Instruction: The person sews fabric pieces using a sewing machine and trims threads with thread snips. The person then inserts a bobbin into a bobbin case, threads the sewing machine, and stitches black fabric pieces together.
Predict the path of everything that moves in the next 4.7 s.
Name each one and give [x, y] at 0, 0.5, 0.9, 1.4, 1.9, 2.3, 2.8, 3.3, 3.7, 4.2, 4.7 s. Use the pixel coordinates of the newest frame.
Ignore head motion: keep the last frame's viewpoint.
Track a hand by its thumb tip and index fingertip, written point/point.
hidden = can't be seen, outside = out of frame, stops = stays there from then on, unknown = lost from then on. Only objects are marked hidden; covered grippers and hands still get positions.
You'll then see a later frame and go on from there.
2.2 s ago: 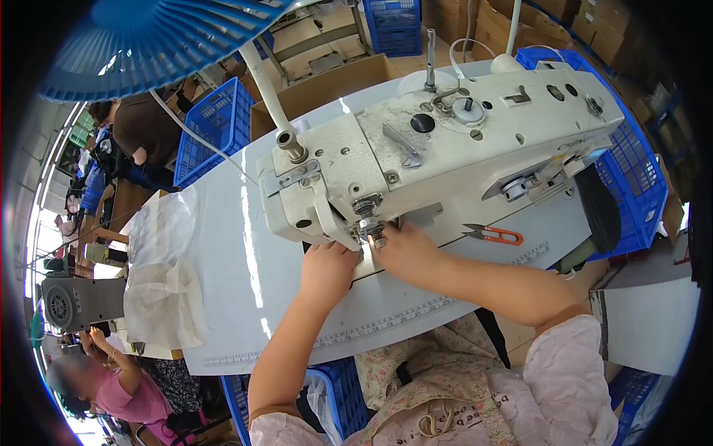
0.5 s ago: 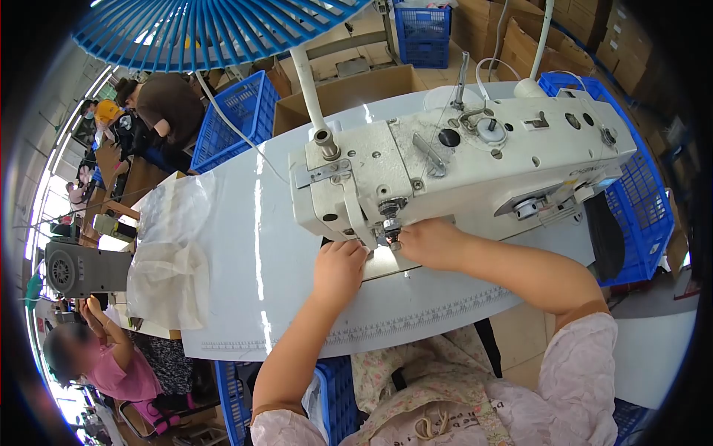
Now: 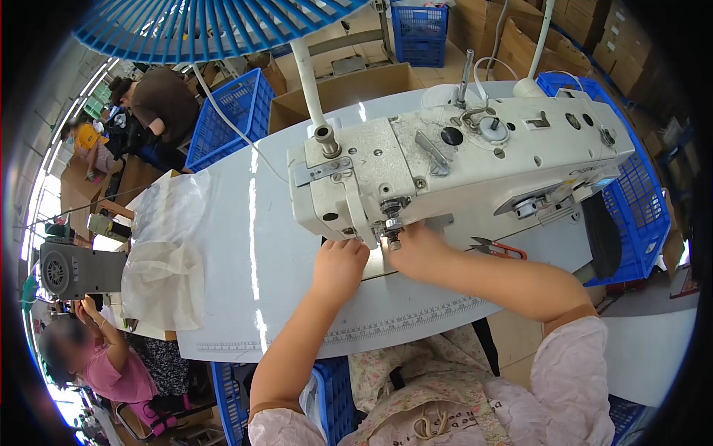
left hand: [359, 257]/[361, 253] [359, 259]/[361, 251] [355, 260]/[356, 250] [352, 256]/[354, 250] [350, 237]/[348, 229] [346, 260]/[349, 253] [348, 261]/[351, 256] [360, 262]/[360, 258] [360, 262]/[362, 254] [357, 279]/[362, 267] [362, 270]/[364, 260]
right hand: [403, 252]/[404, 244] [387, 251]/[387, 250] [385, 261]/[383, 253] [385, 267]/[384, 259] [400, 260]/[402, 251] [400, 234]/[395, 224] [402, 232]/[392, 219] [399, 253]/[401, 251] [399, 252]/[398, 247] [402, 260]/[405, 258] [395, 264]/[396, 259]

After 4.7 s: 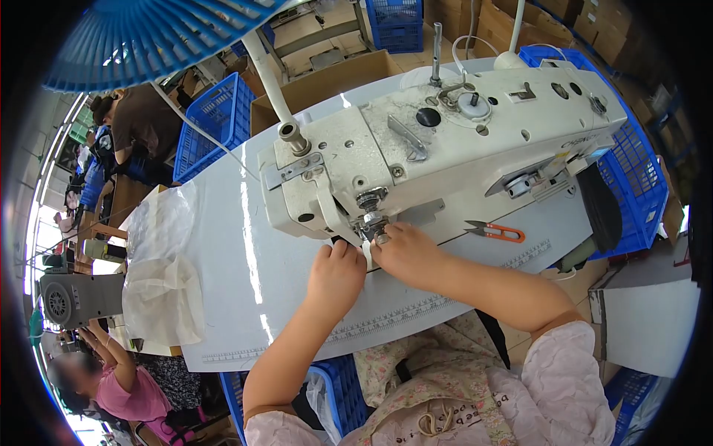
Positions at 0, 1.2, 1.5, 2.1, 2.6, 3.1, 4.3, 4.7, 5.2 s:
left hand: [353, 266]/[354, 256] [356, 261]/[358, 246] [355, 263]/[358, 248] [351, 260]/[353, 245] [346, 255]/[345, 249] [342, 250]/[342, 245] [343, 247]/[345, 241] [345, 241]/[343, 239] [340, 237]/[334, 236]
right hand: [386, 256]/[387, 252] [381, 250]/[384, 246] [386, 250]/[388, 247] [387, 248]/[388, 245] [389, 243]/[385, 239] stops

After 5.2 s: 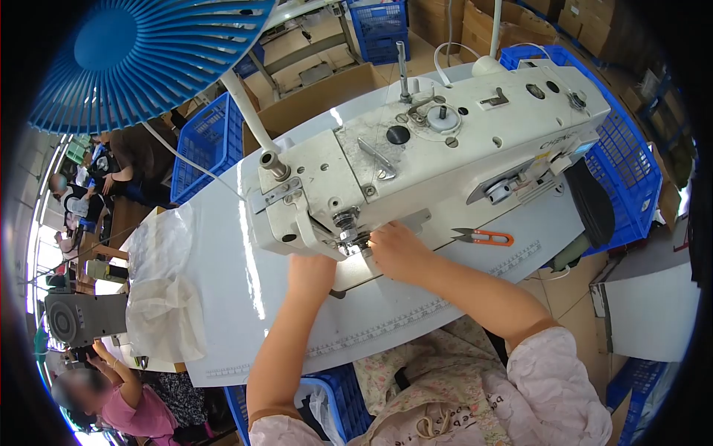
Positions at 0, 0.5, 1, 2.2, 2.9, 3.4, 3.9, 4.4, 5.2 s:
orange thread snips: [485, 236] [475, 234] [479, 234] [334, 257] hidden hidden [360, 288] [355, 287] [373, 299]
grey stitched fabric bootie with black lining: hidden [299, 254] [278, 242] [273, 249] [273, 249] [273, 247] [246, 318] [292, 348] [290, 317]
left hand: [331, 252]/[325, 252] [323, 275]/[321, 262] [313, 274]/[311, 267] [311, 287]/[306, 277] [313, 285]/[311, 282] [312, 285]/[311, 283] [229, 343]/[228, 324] [244, 376]/[248, 346] [234, 356]/[253, 335]
right hand: [376, 255]/[372, 250] [480, 246]/[477, 234] [483, 243]/[482, 233] [351, 266]/[351, 261] [347, 267]/[349, 267] [350, 268]/[351, 267] [349, 312]/[346, 286] [338, 326]/[337, 284] [352, 323]/[354, 298]

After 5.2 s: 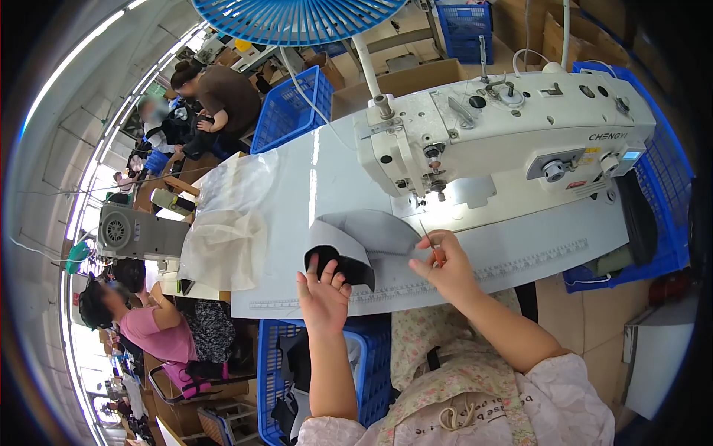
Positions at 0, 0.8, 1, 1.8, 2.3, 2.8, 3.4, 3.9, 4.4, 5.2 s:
orange thread snips: [435, 250] [421, 262] [464, 251] [496, 251] [500, 263] [389, 333] [401, 333] [402, 324] [399, 319] [413, 258]
grey stitched fabric bootie with black lining: [359, 248] [351, 270] [374, 277] [410, 296] [348, 325] [328, 320] [336, 322] hidden hidden [320, 313]
left hand: [294, 274]/[318, 260] [305, 285]/[321, 267] [352, 326]/[351, 305] [337, 342]/[372, 292] [299, 343]/[314, 301] [310, 329]/[305, 288] [325, 324]/[322, 285] unknown
right hand: [412, 263]/[419, 244] [408, 271]/[414, 256] [446, 265]/[452, 253] [480, 257]/[486, 254] [479, 272]/[482, 254] [384, 360]/[373, 323] [400, 352]/[383, 324] [400, 346]/[382, 316] [402, 340]/[385, 314] [410, 289]/[396, 258]

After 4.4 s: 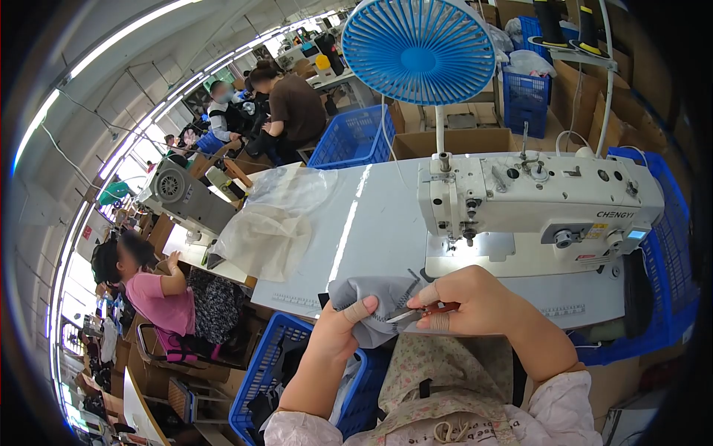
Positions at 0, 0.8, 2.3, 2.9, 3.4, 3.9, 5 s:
orange thread snips: [423, 311] [442, 277] [442, 287] [451, 286] [449, 285] [449, 285] [455, 279]
black boot-shaped fabric piece: hidden hidden hidden [302, 383] [304, 381] [302, 379] [298, 292]
right hand: [421, 328]/[414, 306] [433, 299]/[429, 273] [434, 294]/[433, 281] [438, 293]/[438, 278] [438, 292]/[438, 277] [437, 293]/[438, 277] [449, 285]/[450, 273]

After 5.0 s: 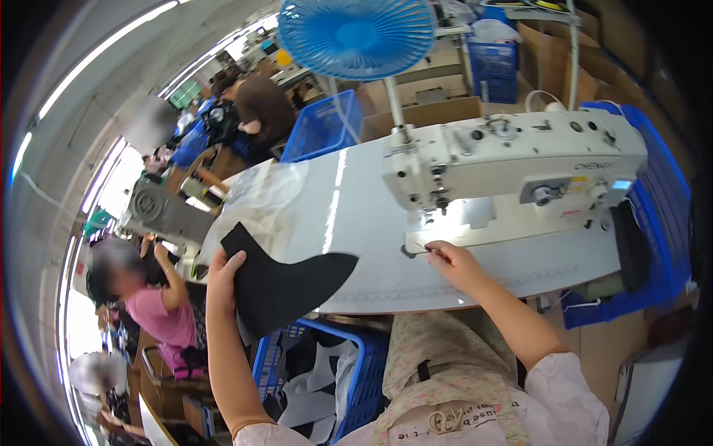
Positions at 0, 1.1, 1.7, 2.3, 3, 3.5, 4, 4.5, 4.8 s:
orange thread snips: [436, 252] [579, 239] stops
black boot-shaped fabric piece: [278, 287] [372, 306] [393, 294] [400, 290] [397, 291] [403, 291] [404, 292] [408, 287] [411, 281]
black sole-shaped fabric piece: [632, 245] [632, 245] [632, 245] [639, 240] [631, 230] [589, 286] [492, 235] [493, 231] [495, 228]
left hand: [244, 253]/[246, 240] [335, 283]/[344, 273] [409, 283]/[414, 252] [411, 276]/[409, 242] [411, 275]/[408, 242] [416, 272]/[416, 241] [418, 268]/[413, 241] [428, 262]/[421, 235] [431, 263]/[428, 231]
right hand: [430, 259]/[429, 246] [422, 302]/[419, 282] [435, 263]/[446, 237] [627, 237]/[631, 230] [631, 242]/[632, 241] [626, 307]/[621, 290] [512, 254]/[503, 235] [444, 243]/[441, 231] [444, 240]/[442, 232]

